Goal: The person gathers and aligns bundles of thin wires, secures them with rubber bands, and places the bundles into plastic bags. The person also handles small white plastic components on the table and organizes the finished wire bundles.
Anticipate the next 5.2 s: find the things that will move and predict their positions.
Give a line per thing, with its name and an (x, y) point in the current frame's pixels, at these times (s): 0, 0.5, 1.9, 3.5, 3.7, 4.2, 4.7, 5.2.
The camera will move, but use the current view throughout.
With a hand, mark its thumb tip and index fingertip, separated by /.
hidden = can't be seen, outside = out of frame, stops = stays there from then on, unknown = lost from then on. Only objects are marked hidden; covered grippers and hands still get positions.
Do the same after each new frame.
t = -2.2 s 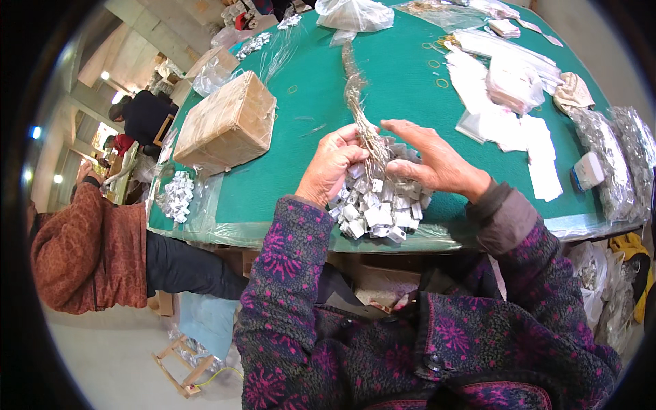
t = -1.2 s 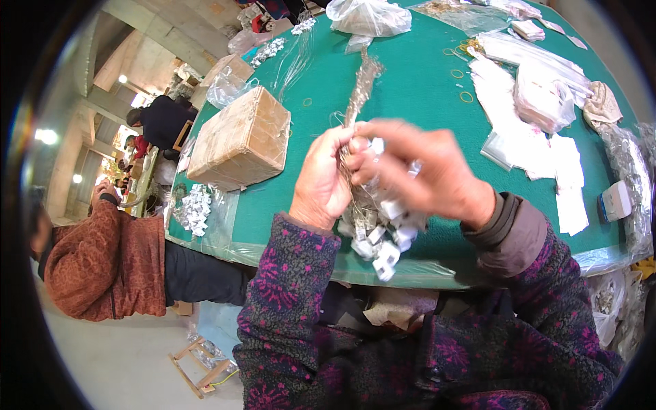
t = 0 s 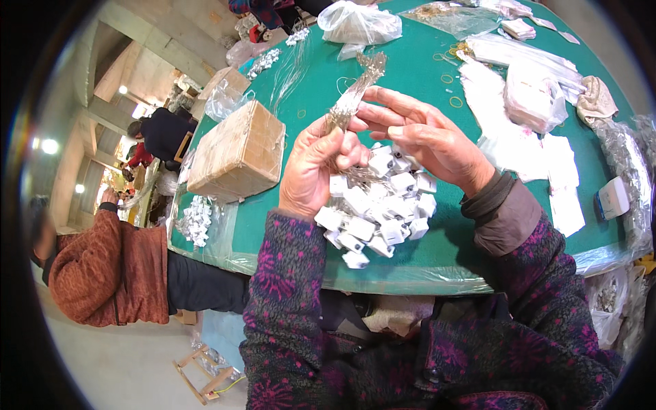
bundle of thin wires with white plastic components: (359, 176) (387, 177) (400, 207) (392, 195) (395, 211) (389, 226) (389, 227) (381, 222)
left hand: (339, 134)/(361, 130) (378, 151)/(394, 154) (410, 175)/(417, 163) (382, 181)/(382, 181) (386, 195)/(386, 199) (376, 206)/(389, 217) (374, 230)/(390, 220) (369, 224)/(375, 232)
right hand: (399, 130)/(366, 97) (400, 126)/(378, 125) (433, 165)/(437, 172) (396, 196)/(403, 183) (395, 205)/(412, 206) (387, 215)/(392, 219) (382, 225)/(383, 232) (376, 225)/(377, 222)

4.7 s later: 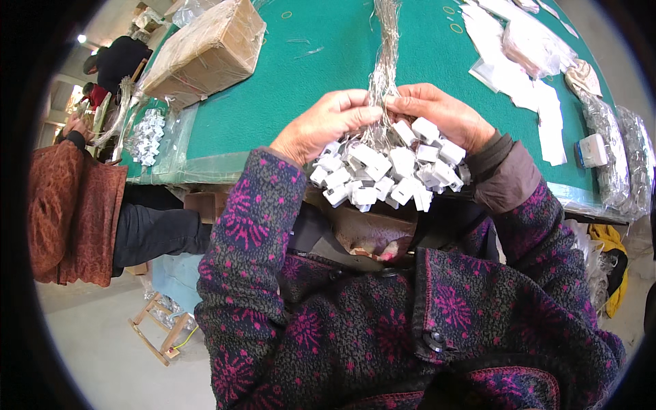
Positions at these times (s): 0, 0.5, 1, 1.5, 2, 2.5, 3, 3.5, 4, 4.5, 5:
bundle of thin wires with white plastic components: (380, 123) (370, 119) (368, 108) (375, 104) (375, 119) (438, 60) stops
left hand: (378, 110)/(391, 108) (367, 108)/(371, 121) (365, 108)/(376, 110) (372, 100)/(382, 84) (389, 70)/(392, 67) (374, 14)/(388, 29) outside outside outside outside outside
right hand: (391, 103)/(385, 116) (382, 104)/(375, 110) (369, 101)/(373, 112) (392, 76)/(396, 92) (422, 14)/(416, 20) (453, 23)/(449, 21) (405, 8)/(413, 14) outside outside outside outside

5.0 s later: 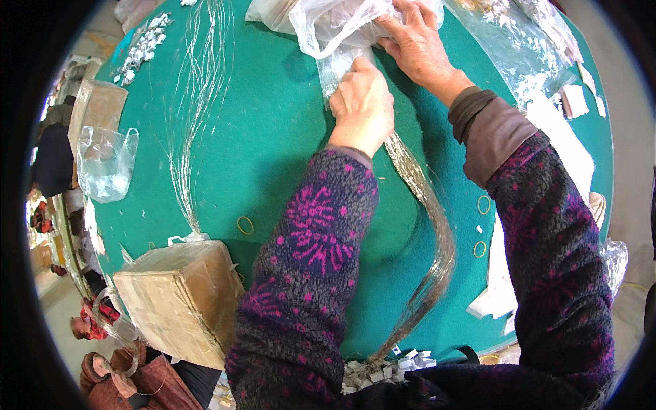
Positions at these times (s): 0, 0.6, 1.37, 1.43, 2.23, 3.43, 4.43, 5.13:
bundle of thin wires with white plastic components: (443, 261) (406, 241) (381, 316) (381, 316) (377, 330) (383, 386) stops
left hand: (379, 92)/(360, 77) (361, 57)/(352, 46) (367, 139)/(342, 94) (366, 166)/(341, 121) (373, 347)/(380, 331) (343, 382)/(333, 370) (357, 304)/(358, 300) (367, 394)/(373, 387)
right hand: (388, 44)/(381, 23) (383, 17)/outside (450, 241)/(451, 214) (449, 249)/(451, 222) (418, 339)/(405, 320) (427, 345)/(425, 329) (446, 350)/(444, 333) (452, 389)/(449, 370)

